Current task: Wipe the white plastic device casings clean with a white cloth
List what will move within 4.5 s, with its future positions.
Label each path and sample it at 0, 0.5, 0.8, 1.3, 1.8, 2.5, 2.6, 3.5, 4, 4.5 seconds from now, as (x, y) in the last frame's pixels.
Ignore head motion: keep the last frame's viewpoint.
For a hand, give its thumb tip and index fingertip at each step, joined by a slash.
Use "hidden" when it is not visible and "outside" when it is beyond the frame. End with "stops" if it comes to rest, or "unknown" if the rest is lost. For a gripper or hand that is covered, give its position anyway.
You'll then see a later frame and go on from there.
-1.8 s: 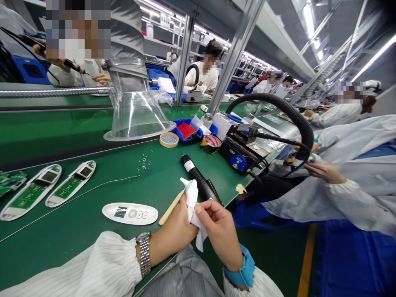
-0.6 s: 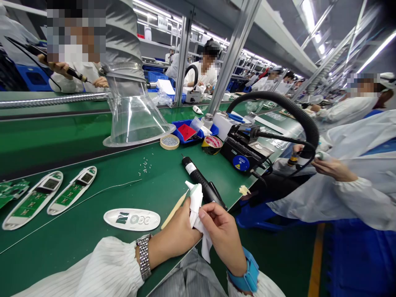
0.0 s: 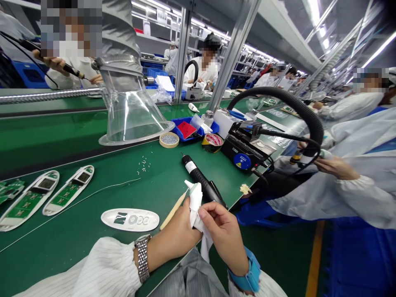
left hand: (196, 227)/(201, 206) (197, 228)/(198, 206) (200, 227)/(199, 206) (196, 227)/(199, 206) (196, 230)/(199, 207) (196, 228)/(199, 208) (196, 228)/(199, 209) (197, 230)/(199, 207) (205, 235)/(199, 210) (209, 232)/(197, 206)
right hand: (198, 209)/(197, 213) (198, 209)/(198, 214) (197, 213)/(198, 217) (198, 206)/(198, 211) (198, 211)/(199, 217) (197, 209)/(198, 214) (197, 209)/(198, 214) (198, 210)/(200, 215) (208, 217)/(207, 219) (211, 209)/(210, 215)

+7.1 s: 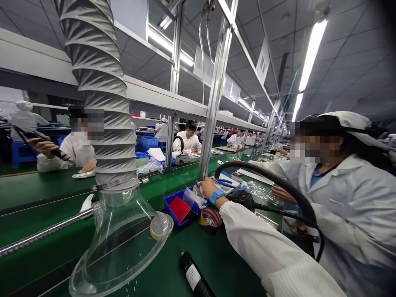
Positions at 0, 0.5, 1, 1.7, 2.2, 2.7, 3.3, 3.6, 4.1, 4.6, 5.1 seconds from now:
right hand: (196, 186)/(197, 183) (198, 187)/(199, 184) outside outside outside outside outside outside outside outside outside

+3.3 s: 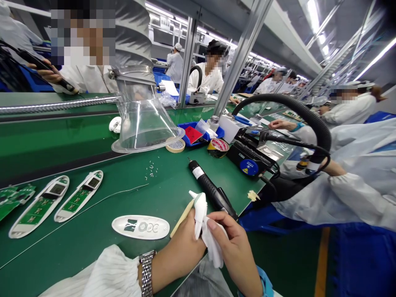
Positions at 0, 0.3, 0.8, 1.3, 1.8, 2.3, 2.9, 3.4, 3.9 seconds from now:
white cloth: (213, 243) (213, 244) (212, 252) (213, 249) (212, 247) (213, 244) stops
left hand: (211, 230)/(209, 208) (207, 235)/(206, 209) (206, 242)/(204, 213) (211, 238)/(206, 210) (208, 239)/(204, 211) (207, 236)/(205, 212) (205, 236)/(206, 214) (208, 232)/(206, 209) (206, 231)/(206, 215)
right hand: (208, 218)/(206, 221) (205, 218)/(207, 225) (204, 224)/(212, 230) (210, 222)/(211, 225) (205, 221)/(212, 226) (205, 220)/(213, 226) (207, 220)/(209, 224) stops

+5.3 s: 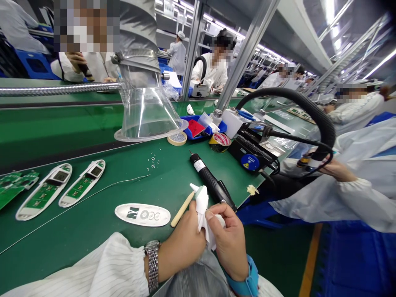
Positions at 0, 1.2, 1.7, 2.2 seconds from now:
white cloth: (211, 230) (211, 232) (212, 234) (219, 241)
right hand: (206, 211)/(210, 217) (207, 212)/(210, 218) (206, 216)/(209, 221) (221, 216)/(220, 220)

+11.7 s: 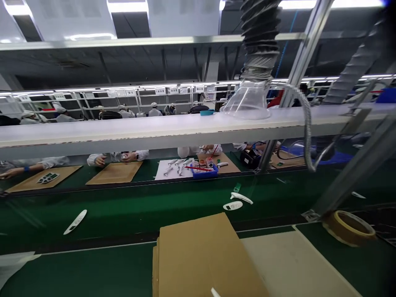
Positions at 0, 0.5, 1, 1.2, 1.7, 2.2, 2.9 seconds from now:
white plastic ear thermometer casing: hidden hidden (133, 219) (147, 212) (153, 197) (156, 197) (157, 201)
white cloth: hidden hidden (145, 224) (156, 217) (161, 203) (161, 198) (156, 203)

